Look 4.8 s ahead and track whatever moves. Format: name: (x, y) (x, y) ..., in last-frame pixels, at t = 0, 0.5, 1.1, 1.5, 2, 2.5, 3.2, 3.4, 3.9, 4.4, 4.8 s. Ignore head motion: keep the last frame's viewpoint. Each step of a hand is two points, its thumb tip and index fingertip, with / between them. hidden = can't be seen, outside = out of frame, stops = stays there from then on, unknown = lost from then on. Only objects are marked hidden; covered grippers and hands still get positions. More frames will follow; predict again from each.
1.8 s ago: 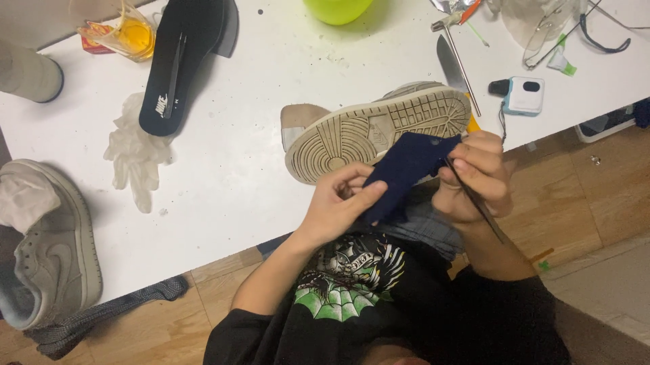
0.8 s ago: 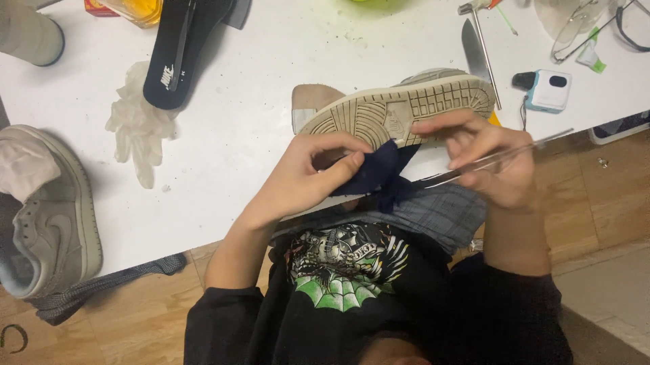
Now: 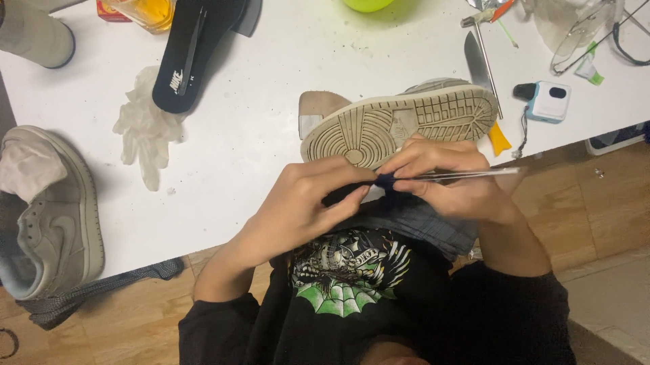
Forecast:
grey and beige sneaker: (399, 124) (399, 124) (399, 124) (399, 124) (398, 127) (405, 121) (401, 122) (398, 123) (387, 123) (377, 127) (379, 121)
navy blue cloth: (382, 184) (395, 190) (398, 193) (399, 183) (394, 188) (396, 186) (401, 184) (399, 184) (396, 183) (394, 183) (390, 191)
long metal tweezers: (452, 175) (432, 266) (440, 261) (442, 232) (433, 179) (448, 156) (422, 145) (418, 137) (400, 144) (384, 164) (384, 188)
left hand: (366, 190)/(383, 183) (390, 217)/(395, 205) (396, 208)/(395, 196) (407, 220)/(412, 207) (360, 175)/(341, 103) (357, 178)/(357, 92) (354, 181)/(365, 102) (353, 180)/(364, 102) (348, 183)/(363, 99) (345, 182)/(364, 103) (347, 178)/(365, 111)
right hand: (388, 188)/(393, 184) (397, 230)/(407, 234) (398, 227)/(401, 227) (407, 198)/(410, 198) (390, 162)/(397, 162) (401, 149)/(405, 154) (410, 147)/(396, 155) (418, 140)/(403, 149) (401, 128)/(398, 147) (379, 126)/(380, 145) (370, 150)/(386, 157)

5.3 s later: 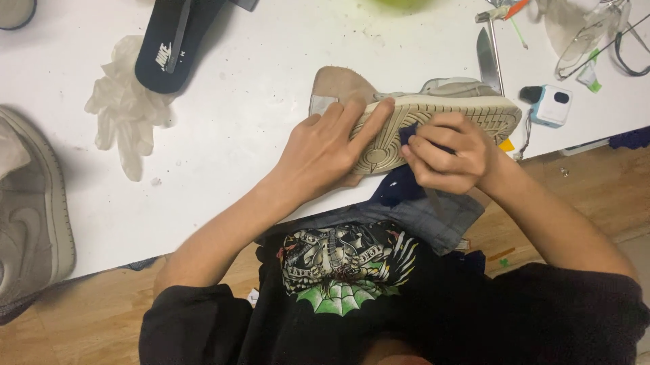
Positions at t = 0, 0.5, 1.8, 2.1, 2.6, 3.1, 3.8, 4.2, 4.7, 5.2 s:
grey and beige sneaker: (404, 122) (404, 120) (414, 121) (419, 121) (427, 128) (431, 127) (425, 107) stops
navy blue cloth: (400, 180) (400, 181) (419, 173) (420, 175) (419, 180) (420, 182) (438, 169) (436, 172) (428, 186) (425, 183)
long metal tweezers: (429, 193) (426, 192) (498, 185) (466, 206) (466, 211) (471, 210) (474, 216) (507, 196) (510, 177) (500, 193)
left hand: (352, 168)/(390, 99) (352, 171)/(387, 96) (361, 175)/(373, 88) (372, 165)/(391, 107) (389, 170)/(407, 135) (389, 157)/(408, 141) (434, 182)/(442, 152) (425, 149)/(435, 140) (441, 174)/(457, 166) (418, 177)/(432, 168)
right hand: (404, 143)/(416, 158) (399, 139)/(407, 156) (444, 152)/(451, 152) (438, 164)/(447, 171) (430, 162)/(442, 169) (438, 165)/(449, 169) (441, 172)/(453, 175) (454, 163)/(468, 161) (446, 189)/(444, 176) (430, 193)/(438, 182)

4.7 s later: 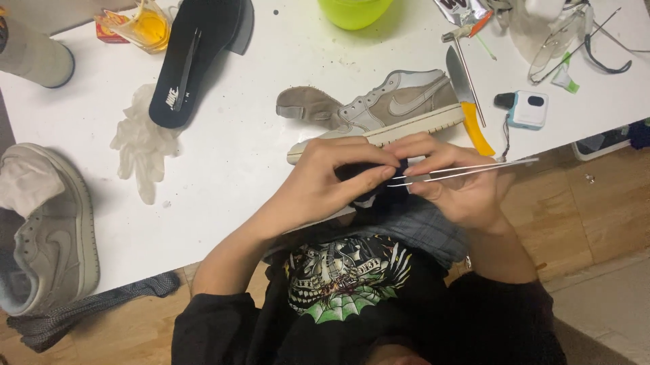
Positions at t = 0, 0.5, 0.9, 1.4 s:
navy blue cloth: (387, 185) (387, 183) (388, 173) (399, 172)
long metal tweezers: (462, 171) (457, 188) (455, 203) (445, 237)
left hand: (392, 172)/(406, 164) (378, 177)/(390, 169) (381, 181)/(391, 175) (396, 192)/(396, 184)
right hand: (407, 188)/(405, 176) (395, 193)/(401, 182) (390, 185)/(395, 184) (399, 192)/(408, 197)

